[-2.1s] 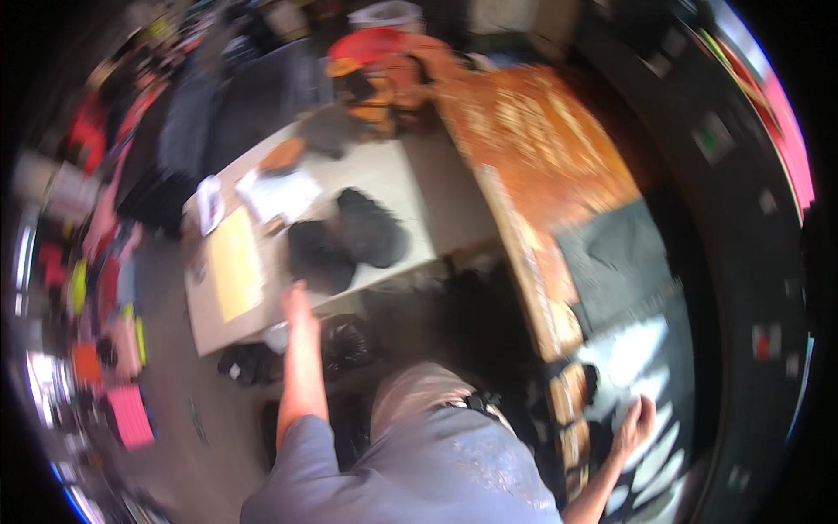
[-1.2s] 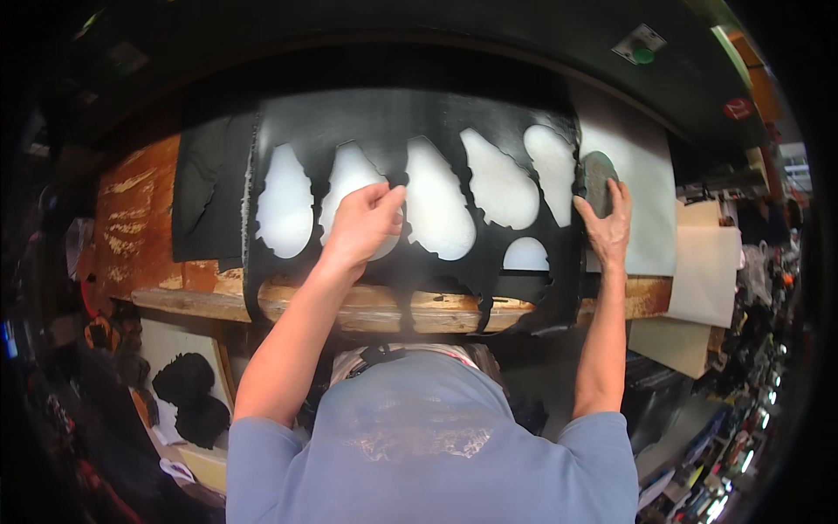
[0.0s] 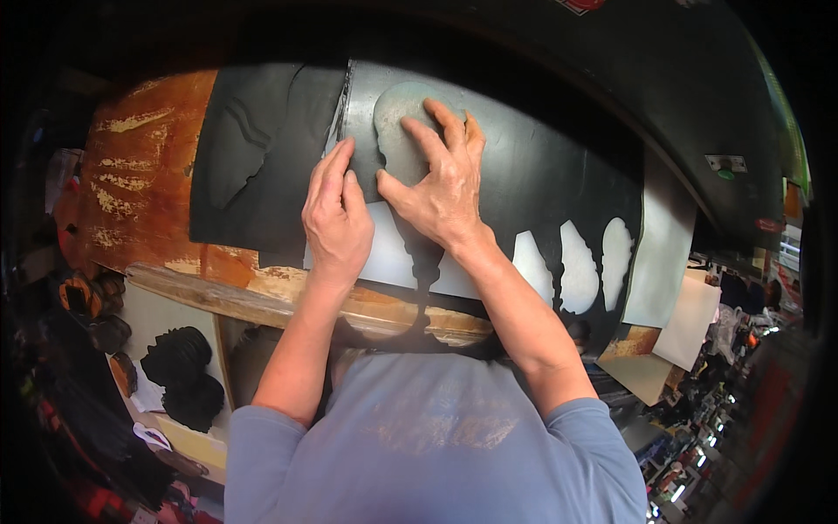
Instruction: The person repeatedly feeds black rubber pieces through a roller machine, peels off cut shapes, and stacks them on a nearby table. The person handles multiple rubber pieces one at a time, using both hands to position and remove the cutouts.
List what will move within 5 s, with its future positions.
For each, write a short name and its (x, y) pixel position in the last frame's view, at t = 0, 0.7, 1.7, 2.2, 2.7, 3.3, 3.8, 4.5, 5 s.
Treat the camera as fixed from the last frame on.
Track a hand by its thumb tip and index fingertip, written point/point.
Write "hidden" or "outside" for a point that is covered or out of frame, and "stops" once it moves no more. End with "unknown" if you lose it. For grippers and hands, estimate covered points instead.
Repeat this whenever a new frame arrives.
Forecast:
sole-shaped metal cutting die: (409, 138) (397, 159) (397, 159) (397, 159) (397, 159) (397, 159) (408, 136) (492, 161) (465, 167)
large black rubber sheet with holes: (484, 196) (488, 205) (511, 215) (521, 218) (517, 217) (511, 229) (505, 204) (505, 204) (522, 212)
sliding wooden press table with white board: (393, 210) (434, 210) (535, 200) (535, 172) (542, 177) (492, 243) (453, 220) (453, 220) (482, 230)
left hand: (348, 178)/(350, 144) (401, 289)/(392, 292) (501, 257)/(505, 244) (500, 235)/(493, 225) (496, 227)/(477, 225) (549, 338)/(561, 322) (352, 162)/(348, 120) (375, 173)/(379, 139) (442, 302)/(447, 292)
right hand: (388, 173)/(405, 124) (578, 221)/(573, 221) (599, 263)/(594, 265) (584, 261)/(582, 250) (589, 263)/(582, 251) (629, 300)/(622, 296) (384, 193)/(426, 130) (469, 199)/(504, 151) (517, 219)/(556, 187)

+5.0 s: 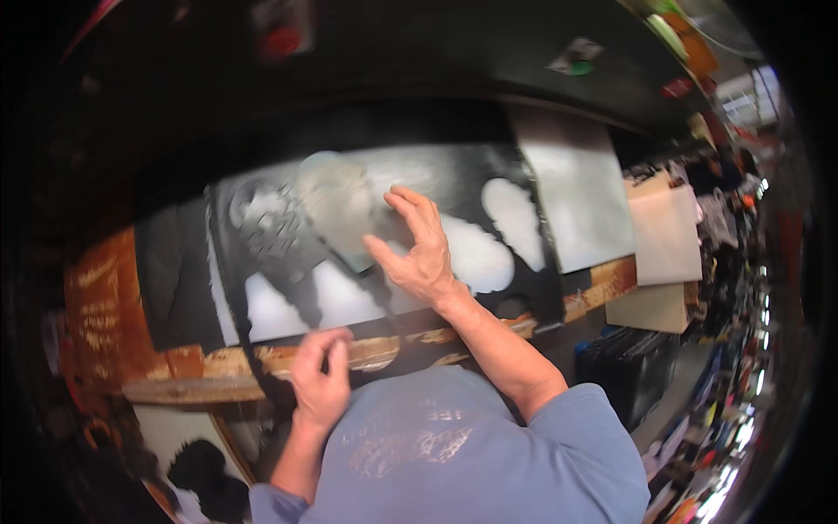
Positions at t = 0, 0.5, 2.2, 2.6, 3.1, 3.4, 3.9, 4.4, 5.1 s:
sole-shaped metal cutting die: (338, 207) (338, 207) (383, 189) (397, 182) (400, 227) (400, 227) (400, 227) (400, 227) (451, 179)
large black rubber sheet with holes: (380, 229) (381, 255) (374, 240) (374, 240) (384, 249) (383, 272) (388, 274) (374, 267) (381, 243)
sliding wooden press table with white board: (360, 262) (389, 288) (357, 263) (357, 263) (382, 283) (388, 298) (387, 292) (378, 292) (384, 268)
left hand: (341, 337)/(340, 327) (351, 324)/(346, 332) (302, 256)/(297, 226) (302, 255)/(300, 230) (380, 330)/(371, 337) (361, 308)/(343, 302) (345, 279)/(343, 302) (357, 321)/(348, 334) (333, 248)/(334, 220)
right hand: (368, 237)/(390, 191) (598, 129)/(586, 138) (372, 236)/(379, 170) (381, 219)/(392, 178) (561, 136)/(557, 142) (566, 179)/(558, 184) (458, 290)/(472, 288) (470, 320)/(478, 315) (431, 209)/(458, 158)

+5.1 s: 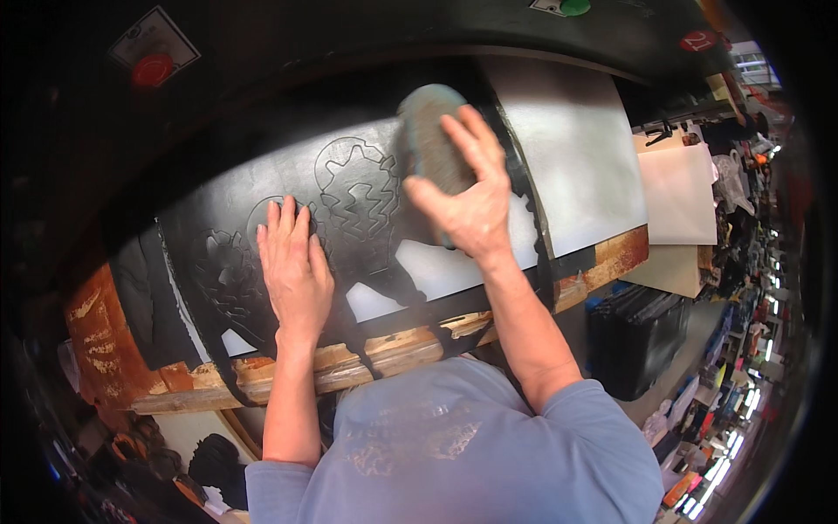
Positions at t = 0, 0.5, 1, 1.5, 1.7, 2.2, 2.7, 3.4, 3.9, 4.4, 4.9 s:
sole-shaped metal cutting die: (437, 147) (442, 147) (411, 160) (411, 160) (411, 160) (411, 160) (411, 160) (411, 160) (411, 160) (473, 153) (481, 180)
large black rubber sheet with holes: (360, 229) (360, 229) (348, 245) (369, 231) (400, 232) (440, 226) (417, 244) (437, 224) (395, 220) (355, 200) (353, 209)
sliding wooden press table with white board: (367, 255) (367, 255) (382, 266) (416, 220) (446, 210) (436, 155) (372, 161) (400, 161) (422, 211) (335, 267) (335, 267)
left hand: (307, 241)/(303, 210) (306, 253)/(302, 224) (363, 329)/(365, 326) (317, 281)/(319, 277) (301, 276)/(299, 270) (391, 215)/(364, 223) (336, 225)/(312, 234) (403, 237)/(383, 250) (488, 294)/(482, 300) (525, 295)/(528, 288) (532, 336)/(537, 319)
right hand: (414, 186)/(446, 119) (405, 169)/(440, 125) (451, 177)/(485, 135) (535, 212)/(543, 220) (498, 208)/(504, 213) (513, 215)/(512, 213) (508, 230)/(506, 223) (518, 227)/(518, 227) (504, 204)/(522, 168) (443, 177)/(476, 120) (455, 197)/(487, 143)

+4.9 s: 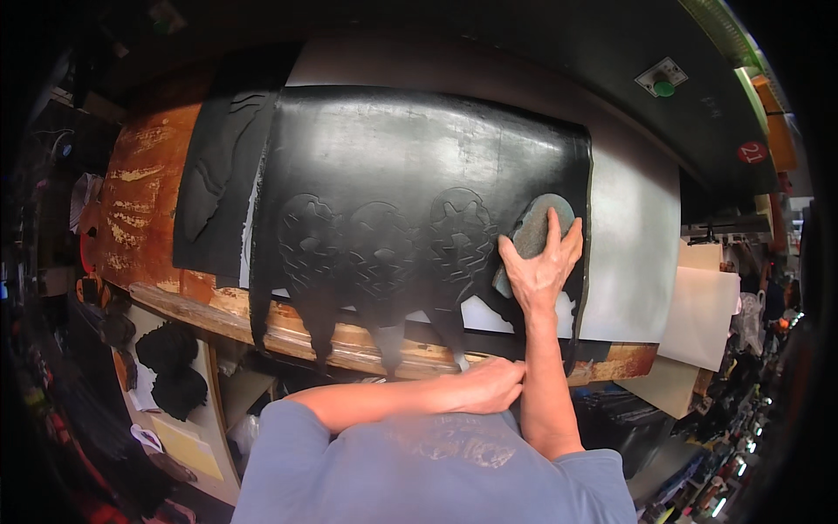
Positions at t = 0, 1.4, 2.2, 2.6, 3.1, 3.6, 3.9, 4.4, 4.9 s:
sole-shaped metal cutting die: (534, 240) (584, 273) stops
large black rubber sheet with holes: (419, 216) (378, 220) (393, 238) (399, 236) (404, 228) (417, 228) (424, 222) stops
black rubber sole cutout: (309, 246) (295, 241) (387, 245) (388, 244) (520, 194) (463, 236) (466, 227) (586, 190) (539, 238)
black rubber sole cutout: (381, 255) (381, 255) (381, 255) (372, 254) (509, 202) (456, 241) (462, 232) (583, 196) (536, 241)
black rubber sole cutout: (461, 238) (461, 238) (461, 238) (461, 238) (461, 238) (461, 238) (457, 231) (583, 198) (533, 242)
left hand: (519, 387)/(529, 376) (289, 306)/(299, 291) (352, 317)/(362, 315) (369, 321)/(366, 318) (363, 331)/(370, 318) (425, 281)/(428, 286) (404, 290)/(404, 291) (446, 285)/(451, 273) (492, 263)/(491, 260)
right hand: (507, 244)/(552, 211) (324, 282)/(315, 267) (398, 315)/(385, 287) (401, 284)/(398, 266) (548, 211)/(541, 206) (441, 311)/(450, 270) (472, 255)/(477, 251) (655, 199)/(632, 211) (509, 273)/(520, 255)

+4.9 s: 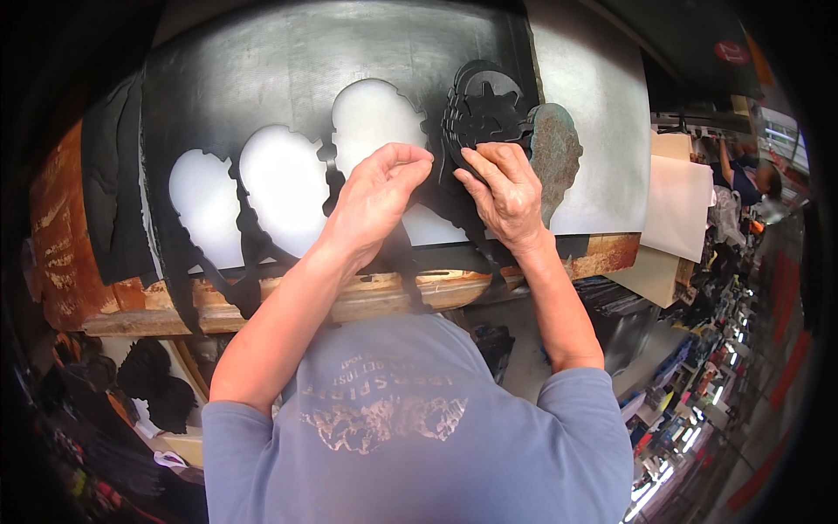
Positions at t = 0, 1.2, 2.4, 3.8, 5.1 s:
large black rubber sheet with holes: (340, 138) (323, 127) stops
black rubber sole cutout: (487, 124) (429, 146) (161, 417) (168, 408) (168, 408)
black rubber sole cutout: (483, 127) (374, 168) (159, 423) hidden hidden
black rubber sole cutout: (479, 130) (403, 156) (165, 416) hidden hidden
black rubber sole cutout: (474, 141) (421, 149) (167, 416) hidden hidden
left hand: (430, 164)/(430, 161) (431, 153)/(430, 133) (164, 435)/(163, 425) (163, 419)/(163, 415) (162, 429)/(168, 431)
right hand: (457, 173)/(467, 149) (430, 227)/(440, 188) (337, 129)/(335, 109) (117, 243)/(93, 238) (103, 250)/(89, 217)

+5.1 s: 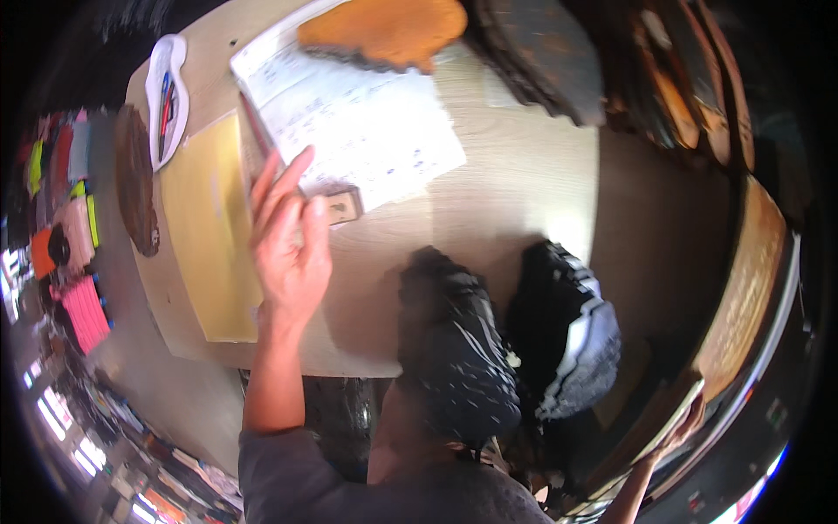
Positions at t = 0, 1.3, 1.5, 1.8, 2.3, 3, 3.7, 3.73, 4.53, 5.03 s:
sole-shaped metal cutting die: hidden (565, 523) (566, 522) outside (629, 505) (645, 476) (633, 486) (633, 486) (641, 483) (641, 482)
large black rubber sheet with holes: (612, 486) (612, 486) (614, 485) (602, 486) (611, 508) (611, 498) (612, 499) (612, 499) (608, 507) (596, 498)
sliding wooden press table with white board: (736, 314) (736, 314) (736, 314) (736, 314) (736, 314) (736, 314) (736, 314) (736, 314) (736, 314) (571, 425)
left hand: (316, 200)/(310, 220) (581, 518)/(587, 494) (575, 513)/(577, 500) (550, 522)/(549, 519) (634, 500)/(640, 492) (649, 470)/(663, 466) (652, 469)/(662, 465) (652, 469)/(662, 465) (626, 493)/(631, 488) (593, 491)/(593, 489)
right hand: (681, 411)/(703, 395) (559, 516)/(563, 523) (559, 516)/(564, 523) outside (615, 507)/(630, 500) (628, 477)/(649, 475) (611, 483)/(636, 485) (611, 483)/(636, 485) (614, 494)/(634, 494) outside

